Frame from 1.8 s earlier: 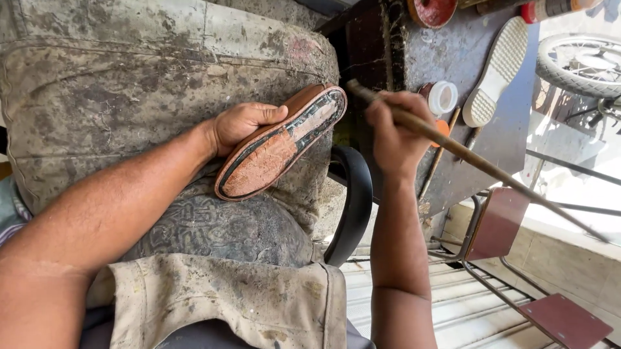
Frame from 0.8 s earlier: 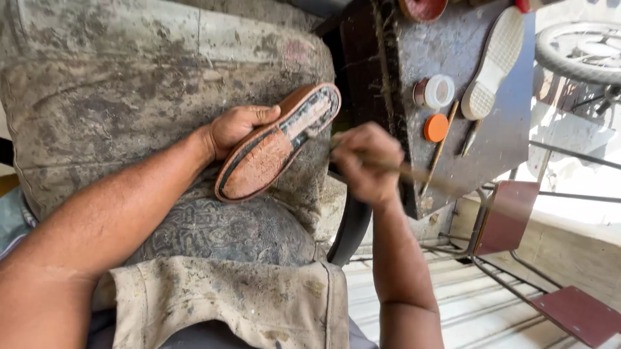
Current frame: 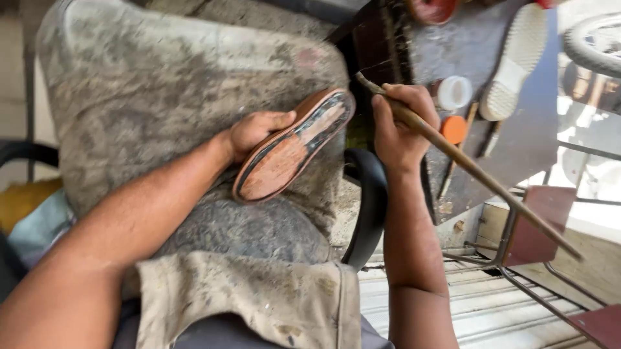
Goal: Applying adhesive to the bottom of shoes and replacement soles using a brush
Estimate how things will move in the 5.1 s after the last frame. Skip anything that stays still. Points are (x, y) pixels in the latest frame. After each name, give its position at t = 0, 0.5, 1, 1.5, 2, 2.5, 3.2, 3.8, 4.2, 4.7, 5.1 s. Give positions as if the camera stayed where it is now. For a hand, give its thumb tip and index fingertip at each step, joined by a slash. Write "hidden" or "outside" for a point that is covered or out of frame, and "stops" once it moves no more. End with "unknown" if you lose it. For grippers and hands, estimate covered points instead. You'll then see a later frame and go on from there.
brown leather shoe: (294, 143) (295, 145) (292, 147) (282, 160) (294, 152) (292, 157) (292, 154) (291, 158) stops
long wooden glue brush: (468, 165) (399, 241) (620, 140) (578, 128) (463, 186) (409, 247) (420, 255) (398, 241) (421, 256) (463, 192) (464, 140)
left hand: (299, 119)/(305, 130) (294, 122)/(306, 132) (281, 114)/(321, 120) (272, 121)/(298, 156) (285, 124)/(302, 147) (286, 134)/(298, 151) (282, 133)/(304, 148) (281, 133)/(299, 150) stops
right hand: (376, 94)/(388, 91) (287, 207)/(294, 205) (489, 108)/(499, 97) (501, 100)/(510, 96) (434, 175)/(401, 180) (275, 229)/(289, 223) (309, 188)/(321, 187) (306, 205)/(315, 209) (300, 179)/(307, 178) (343, 124)/(354, 124) (356, 106)/(369, 104)

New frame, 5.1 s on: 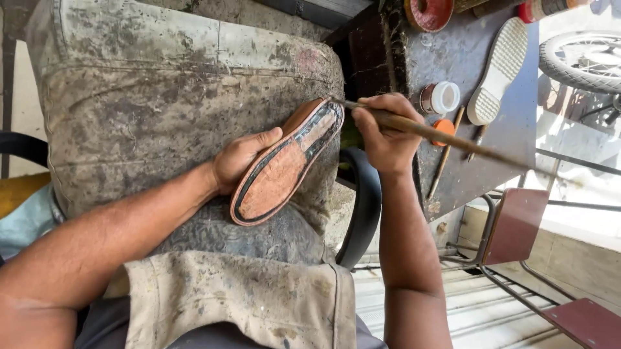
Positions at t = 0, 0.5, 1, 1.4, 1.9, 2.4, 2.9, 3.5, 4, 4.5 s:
brown leather shoe: (288, 160) (288, 157) (287, 157) (287, 158) (281, 154) (341, 225) (536, 150) (530, 133) stops
long wooden glue brush: (456, 142) (483, 174) (488, 144) (479, 160) (536, 200) (517, 181) (550, 164) (577, 151) (521, 81) (591, 180)
white rubber sole: (499, 71) (499, 71) (499, 71) (499, 71) (499, 71) (499, 71) (499, 71) (499, 71) (498, 75) (548, 108)
left hand: (283, 134)/(294, 152) (281, 135)/(294, 150) (276, 139)/(293, 148) (280, 133)/(297, 148) (276, 122)/(295, 140) (366, 164)/(378, 214) (320, 167)/(323, 170) (241, 152)/(254, 146) (204, 156)/(220, 140) (260, 150)/(270, 105)
right hand: (353, 108)/(366, 106) (350, 138)/(360, 144) (360, 126)/(371, 125) (358, 114)/(372, 114) (392, 188)/(404, 187) (406, 245)/(422, 194) (513, 177)/(555, 182) (516, 175)/(536, 170) (466, 99)/(505, 108) (526, 183)/(511, 148)

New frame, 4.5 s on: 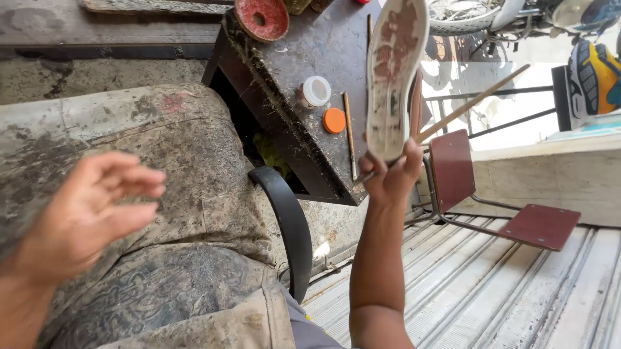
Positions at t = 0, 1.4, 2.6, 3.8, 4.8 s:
long wooden glue brush: (446, 120) (411, 75) (334, 205) (314, 280) (312, 302)
white rubber sole: (393, 74) (131, 202) (138, 259) (135, 284) (139, 261)
left hand: (143, 213)/(140, 164) (159, 251)/(138, 185) (39, 237)/(175, 164) (50, 289)/(173, 177) (44, 252)/(161, 170)
right hand: (404, 142)/(382, 117) (333, 92)/(333, 86) (231, 220)/(239, 201) (191, 243)/(205, 237) (157, 299)/(157, 295)

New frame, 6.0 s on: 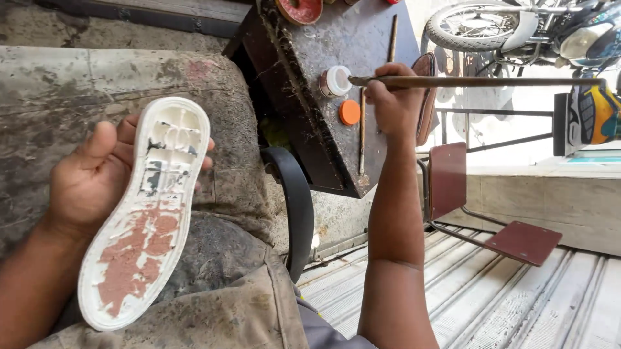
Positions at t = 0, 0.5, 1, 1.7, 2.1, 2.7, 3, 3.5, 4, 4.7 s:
long wooden glue brush: (475, 81) (455, 76) (413, 117) (369, 117) (366, 123) (357, 89) (360, 66) (356, 111) (345, 130) (341, 76)
white rubber sole: (148, 212) (137, 203) (159, 183) (158, 191) (157, 186) (154, 199) (159, 195) (151, 189) (150, 188) (152, 199)
left hand: (107, 129)/(171, 114) (125, 110)/(162, 96) (140, 108)/(169, 91) (156, 108)/(187, 87) (147, 99)/(179, 80) (161, 111)/(199, 102) (162, 116)/(195, 101) (146, 107)/(181, 93) (146, 97)/(177, 84) (157, 115)/(187, 102)
right hand: (372, 84)/(374, 75) (368, 75)/(378, 70) (372, 95)/(365, 91) (236, 109)/(254, 102) (241, 111)/(257, 106) (216, 107)/(244, 84) (212, 76)/(240, 60) (216, 112)/(240, 101) (203, 160)/(224, 139) (210, 103)/(232, 82)

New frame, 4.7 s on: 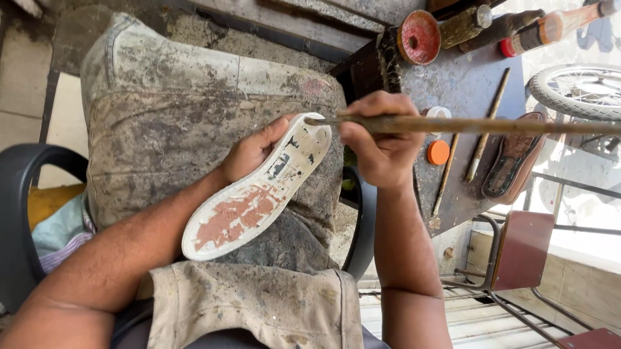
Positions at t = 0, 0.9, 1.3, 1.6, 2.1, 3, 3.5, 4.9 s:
long wooden glue brush: (471, 126) (468, 174) (475, 175) (479, 152) (458, 165) (557, 159) (542, 159) (404, 252)
white rubber sole: (260, 189) (264, 180) (258, 182) (257, 185) (265, 189) (278, 182) (310, 161) (312, 159)
left hand: (287, 122)/(310, 116) (282, 111)/(303, 100) (278, 113)/(298, 105) (282, 118)/(302, 113) (288, 125)/(317, 126) (282, 160)/(303, 153) (296, 139)/(331, 140) (257, 137)/(326, 131)
right hand: (339, 123)/(363, 110) (326, 169)/(342, 171) (352, 132)/(372, 131) (358, 130)/(384, 129) (325, 141)/(344, 132) (457, 129)/(468, 122) (471, 132)/(482, 128) (309, 181)/(328, 180)

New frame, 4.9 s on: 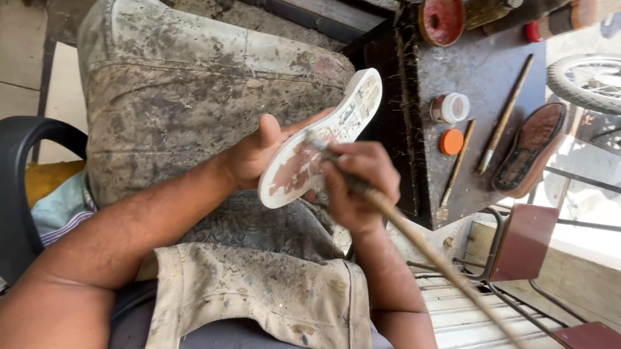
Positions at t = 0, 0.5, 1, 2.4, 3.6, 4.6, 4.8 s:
long wooden glue brush: (417, 242) (501, 192) (467, 206) (413, 144) (572, 120) (416, 140) (453, 152)
white rubber sole: (322, 141) (321, 155) (322, 143) (295, 137) (293, 111) (299, 105) (303, 104)
left hand: (265, 115)/(337, 112) (239, 144)/(336, 128) (248, 109)/(339, 113) (234, 89)/(305, 115) (265, 159)/(269, 77) (291, 145)/(274, 79) (294, 146)/(276, 79)
right hand: (319, 165)/(339, 164) (384, 118)/(403, 126) (342, 146)/(365, 146) (312, 126)/(322, 121) (469, 108)/(477, 99) (313, 113)/(334, 102) (338, 98)/(355, 95)

